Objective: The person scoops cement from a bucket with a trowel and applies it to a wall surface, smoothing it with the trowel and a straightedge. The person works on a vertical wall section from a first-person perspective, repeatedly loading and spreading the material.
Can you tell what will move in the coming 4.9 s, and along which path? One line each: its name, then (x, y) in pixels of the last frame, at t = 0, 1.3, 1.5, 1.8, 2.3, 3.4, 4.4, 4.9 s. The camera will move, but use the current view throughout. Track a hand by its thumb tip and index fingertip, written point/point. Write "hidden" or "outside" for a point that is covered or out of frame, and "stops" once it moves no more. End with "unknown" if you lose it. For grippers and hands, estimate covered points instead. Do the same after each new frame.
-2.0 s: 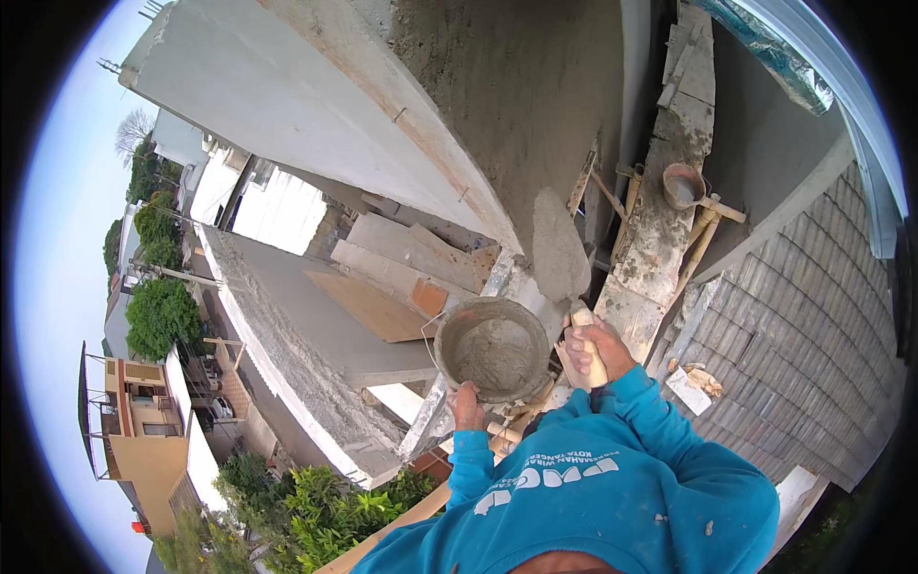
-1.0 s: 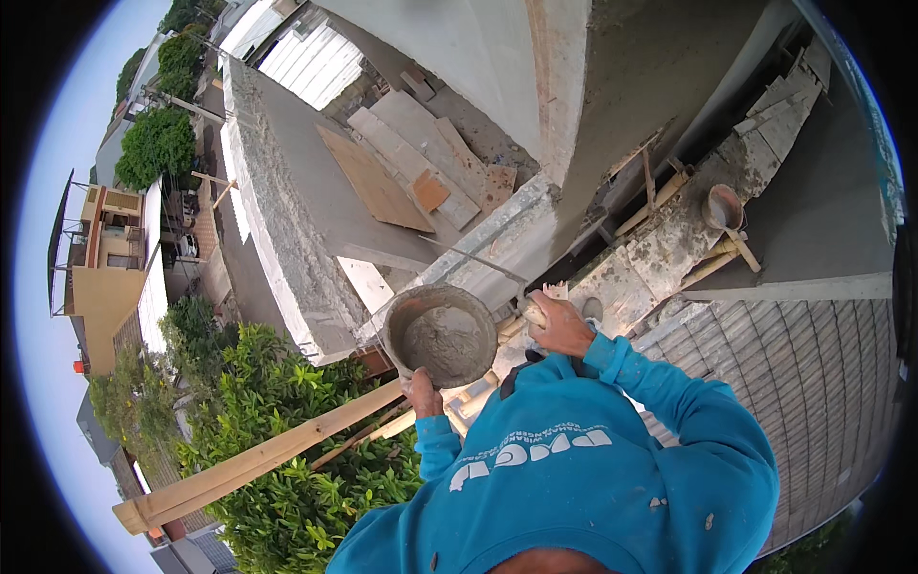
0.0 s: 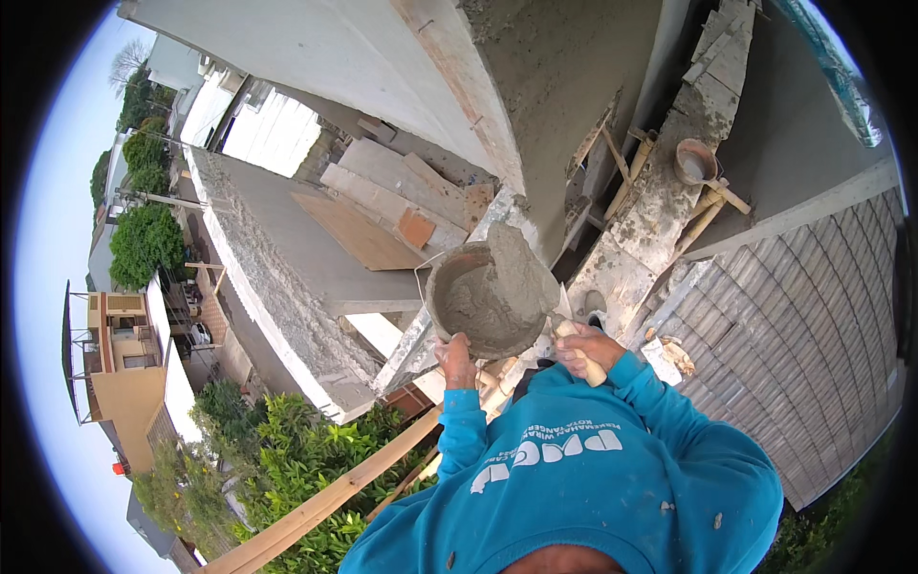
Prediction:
grey cement bucket with wire handle: (485, 300) (432, 416) (432, 409) (424, 388) (429, 390) (425, 387) (471, 293) (491, 287)
trowel with wooden handle: (539, 297) (532, 44) (520, 30) (669, 95) (595, 169) (706, 110) (504, 304) (516, 315)
left hand: (463, 335)/(453, 318) (430, 453)/(428, 454) (428, 443)/(426, 442) (421, 424)/(415, 417) (420, 421)/(412, 410) (420, 423)/(415, 416) (450, 328)/(434, 308) (466, 322)/(455, 301)
right hand: (557, 344)/(557, 343) (489, 64)/(505, 61) (486, 51)/(492, 51) (606, 120)/(617, 103) (591, 223)/(604, 194) (670, 117)/(669, 100) (523, 339)/(528, 322) (530, 351)/(533, 348)

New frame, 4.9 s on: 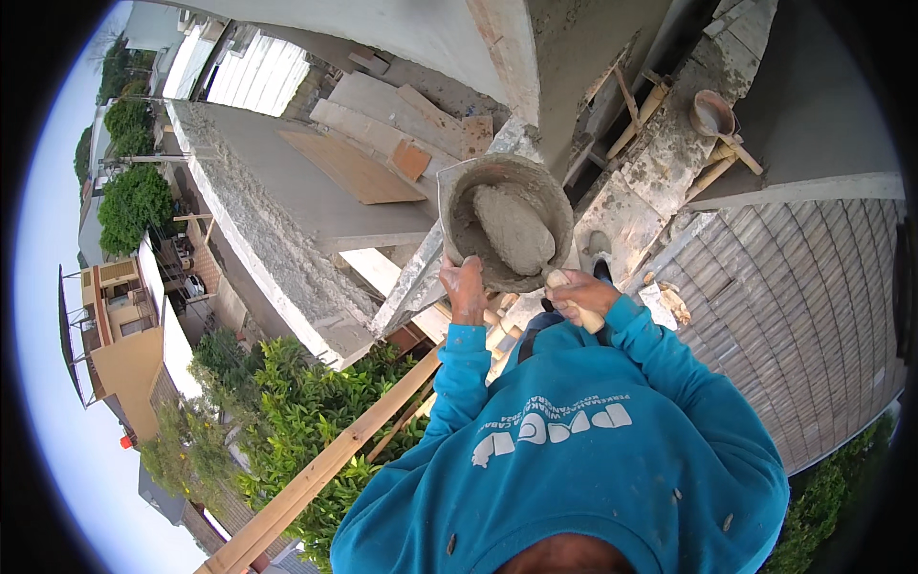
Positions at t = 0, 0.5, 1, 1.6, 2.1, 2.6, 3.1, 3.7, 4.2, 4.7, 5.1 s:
grey cement bucket with wire handle: (505, 222) (479, 231) (422, 318) (439, 354) (447, 345) (428, 318) (432, 322) (442, 335) (432, 324) (442, 301) (484, 258)
trowel with wooden handle: (534, 255) (587, 225) (780, 213) (599, 40) (585, 9) (802, 153) (600, 46) outside (792, 162) (568, 183) (599, 235)
left hand: (477, 261)/(465, 238) (452, 273)/(442, 253) (410, 357)/(400, 347) (443, 393)/(443, 391) (446, 382)/(444, 379) (422, 359)/(416, 353) (427, 365)/(422, 357) (437, 373)/(435, 368) (423, 365)/(421, 358) (427, 348)/(418, 337) (464, 297)/(454, 285)
right hand: (548, 296)/(551, 292) (590, 273)/(587, 271) (742, 175)/(752, 191) (558, 49)/(570, 50) (549, 30)/(558, 28) (758, 105)/(766, 115) (566, 92)/(586, 76) outside (753, 144)/(758, 143) (577, 240)/(586, 214) (609, 292)/(618, 265)

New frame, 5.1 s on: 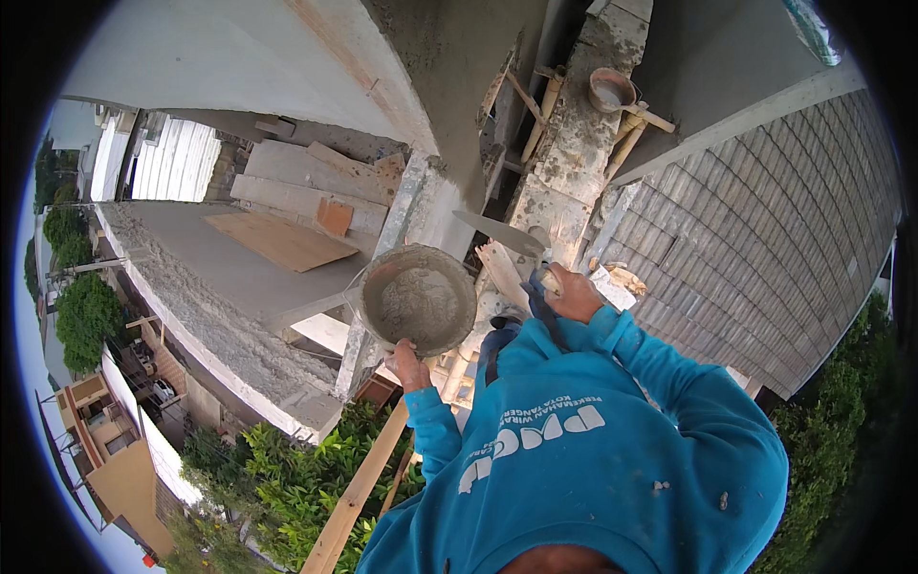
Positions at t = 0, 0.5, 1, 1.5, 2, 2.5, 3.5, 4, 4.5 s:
grey cement bucket with wire handle: (419, 300) (468, 258) (527, 178) (554, 119) (554, 119) (556, 121) (564, 114) (560, 120) (554, 134)
trowel with wooden handle: (522, 245) (578, 204) (635, 138) (650, 108) (638, 109) (622, 117) (629, 110) (629, 110) (596, 106)
left hand: (410, 343)/(398, 333) (461, 288)/(447, 279) (515, 195)/(504, 185) (540, 129)/(534, 125) (547, 129)/(533, 122) (548, 134)/(537, 124) (561, 124)/(541, 114) (552, 129)/(540, 119) (542, 148)/(532, 139)
right hand: (547, 297)/(549, 268) (594, 243)/(599, 226) (645, 158)/(650, 150) (643, 118)/(652, 120) (618, 106)/(619, 113) (606, 133)/(612, 136) (652, 115)/(649, 106) (655, 114)/(648, 106) (622, 111)/(614, 103)

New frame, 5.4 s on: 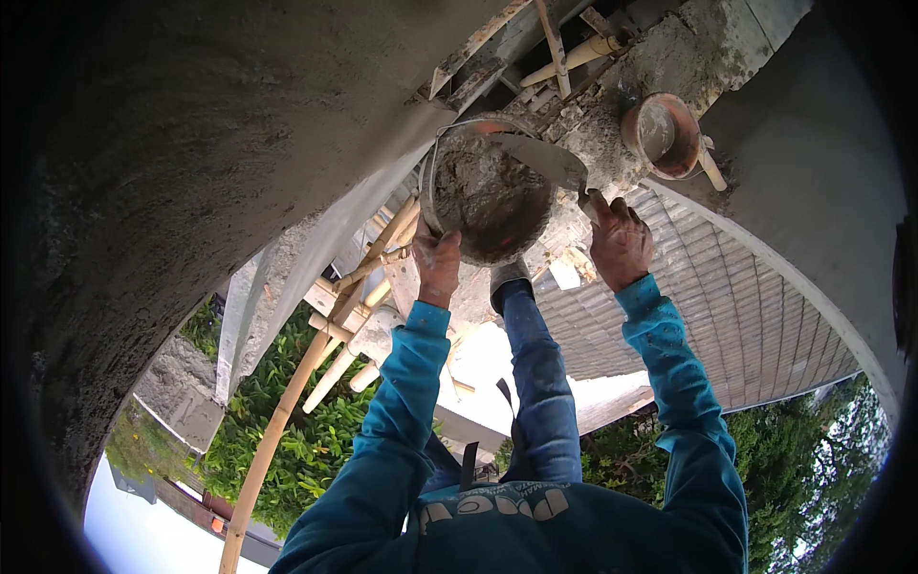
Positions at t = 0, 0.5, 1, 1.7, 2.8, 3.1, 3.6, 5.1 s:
grey cement bucket with wire handle: (486, 189) (492, 192) (502, 205) (515, 203) (592, 133) (592, 129) (578, 158) (297, 400)
trowel with wooden handle: (559, 171) (512, 214) (548, 211) (543, 243) (691, 152) (675, 163) (624, 154) (340, 402)
left hand: (457, 232)/(441, 198) (454, 230)/(441, 191) (463, 253)/(447, 202) (464, 250)/(457, 214) (575, 147)/(564, 118) (577, 140)/(567, 119) (552, 175)/(537, 151) (303, 428)/(274, 400)
right hand: (596, 222)/(591, 195) (558, 245)/(548, 210) (592, 251)/(589, 229) (578, 275)/(561, 287) (707, 171)/(708, 165) (706, 192)/(705, 178) (639, 195)/(643, 178) (364, 422)/(359, 393)

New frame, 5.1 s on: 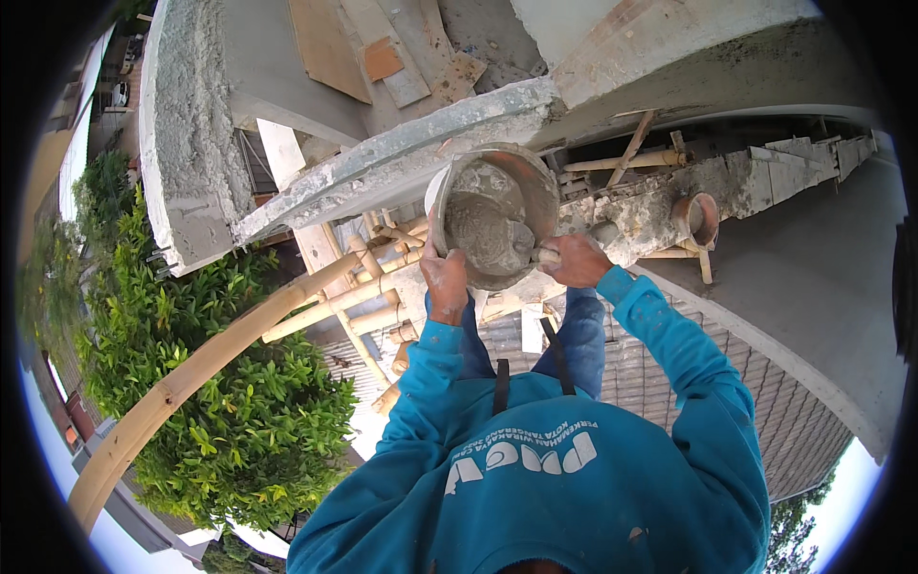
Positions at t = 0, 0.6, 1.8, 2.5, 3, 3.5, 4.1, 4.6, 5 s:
grey cement bucket with wire handle: (493, 215) (445, 219) (472, 195) (524, 191) (515, 194) (444, 188) (316, 244) (395, 225) (519, 207)
trowel with wooden handle: (516, 247) (493, 250) (486, 238) (527, 237) (533, 247) (706, 305) (702, 202) (613, 200) (508, 231)
left hand: (461, 253)/(437, 214) (412, 260)/(395, 226) (416, 237)/(399, 188) (460, 224)/(450, 178) (453, 229)/(450, 190) (382, 220)/(382, 207) (275, 287)/(272, 280) (344, 271)/(336, 245) (458, 232)/(450, 183)
right hand: (544, 267)/(547, 242) (509, 273)/(514, 290) (523, 298)/(523, 258) (531, 320)/(547, 274) (519, 332)/(534, 287) (657, 346)/(656, 333) (654, 180)/(672, 199) (568, 299)/(600, 257) (504, 295)/(524, 269)

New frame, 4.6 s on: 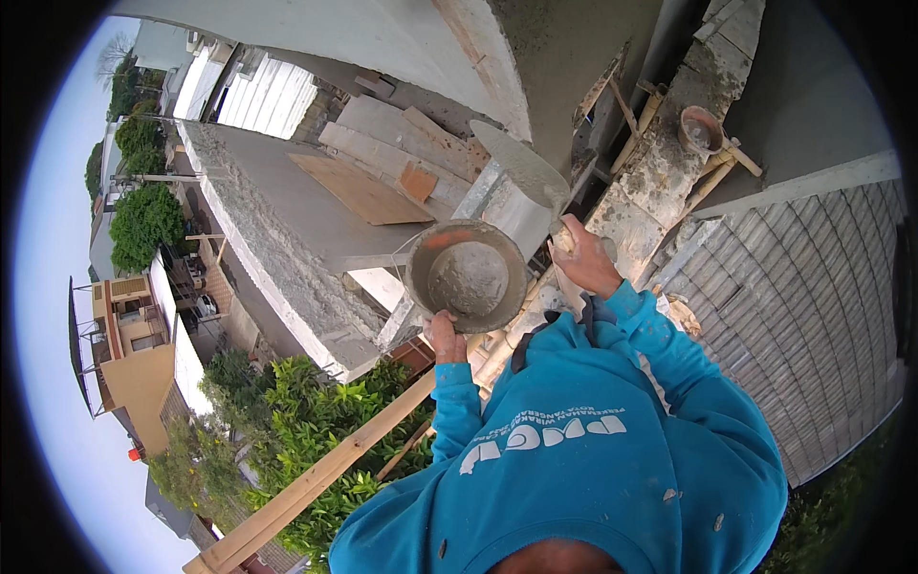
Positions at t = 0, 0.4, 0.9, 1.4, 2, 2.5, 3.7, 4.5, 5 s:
grey cement bucket with wire handle: (466, 277) (511, 224) (498, 228) (452, 278) (489, 237) (507, 220) (503, 228) (512, 224) (513, 232)
trowel with wooden handle: (538, 187) (526, 242) (579, 209) (548, 69) (505, 252) (618, 201) (525, 240) (637, 147) (625, 128)
left hand: (450, 316)/(439, 305) (487, 256)/(471, 236) (471, 266)/(459, 246) (433, 314)/(421, 303) (460, 274)/(446, 251) (473, 255)/(465, 237) (476, 259)/(464, 239) (486, 253)/(475, 233) (491, 261)/(481, 248)
right hand: (555, 251)/(559, 218) (546, 279)/(554, 258) (582, 263)/(582, 258) (510, 92)/(527, 93) (528, 295)/(536, 282) (627, 258)/(623, 261) (557, 278)/(563, 260) (606, 166)/(610, 167) (623, 184)/(624, 178)

